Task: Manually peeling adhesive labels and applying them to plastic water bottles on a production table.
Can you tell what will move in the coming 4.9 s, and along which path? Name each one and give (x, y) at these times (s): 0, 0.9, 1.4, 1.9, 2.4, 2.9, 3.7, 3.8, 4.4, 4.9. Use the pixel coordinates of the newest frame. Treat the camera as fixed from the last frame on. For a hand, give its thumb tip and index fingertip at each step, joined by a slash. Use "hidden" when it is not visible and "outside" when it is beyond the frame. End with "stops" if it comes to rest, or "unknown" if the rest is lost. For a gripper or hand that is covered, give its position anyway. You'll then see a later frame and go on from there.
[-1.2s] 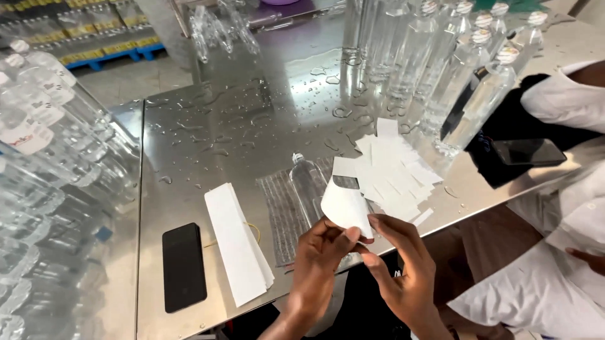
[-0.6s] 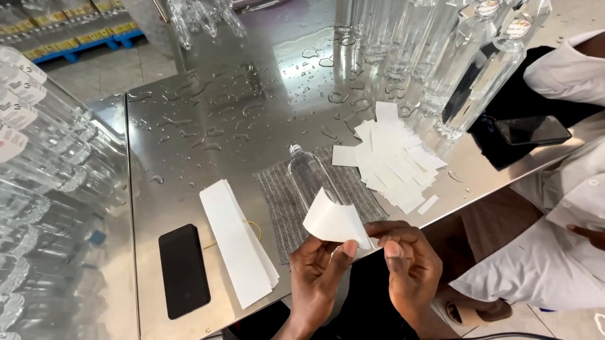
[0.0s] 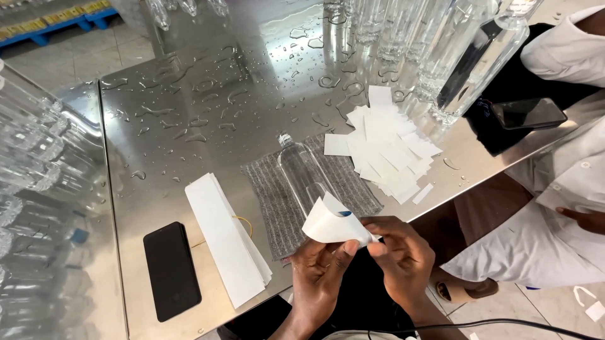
white and blue printed bottle label: (331, 221) (327, 207) (310, 201) (309, 206) (282, 208) (307, 187) (347, 245) (354, 266) (347, 260) (327, 232)
white label backing paper: hidden (373, 206) (368, 208) (358, 198) (383, 171) (375, 117) stops
left hand: (355, 246)/(361, 231) (348, 255)/(323, 204) (315, 220)/(327, 214) (314, 223)/(323, 206) (285, 229)/(279, 205) (331, 223)/(337, 204) (343, 253)/(328, 208) (346, 262)/(318, 199) (302, 240)/(288, 248) (291, 232)/(287, 239)
right hand: (372, 248)/(372, 232) (404, 221)/(392, 222) (408, 193)/(380, 194) (363, 223)/(354, 218) (401, 168)/(402, 181) (361, 232)/(347, 203) (354, 241)/(346, 213) (364, 251)/(350, 204) (358, 280)/(340, 244) (366, 244)/(349, 226)

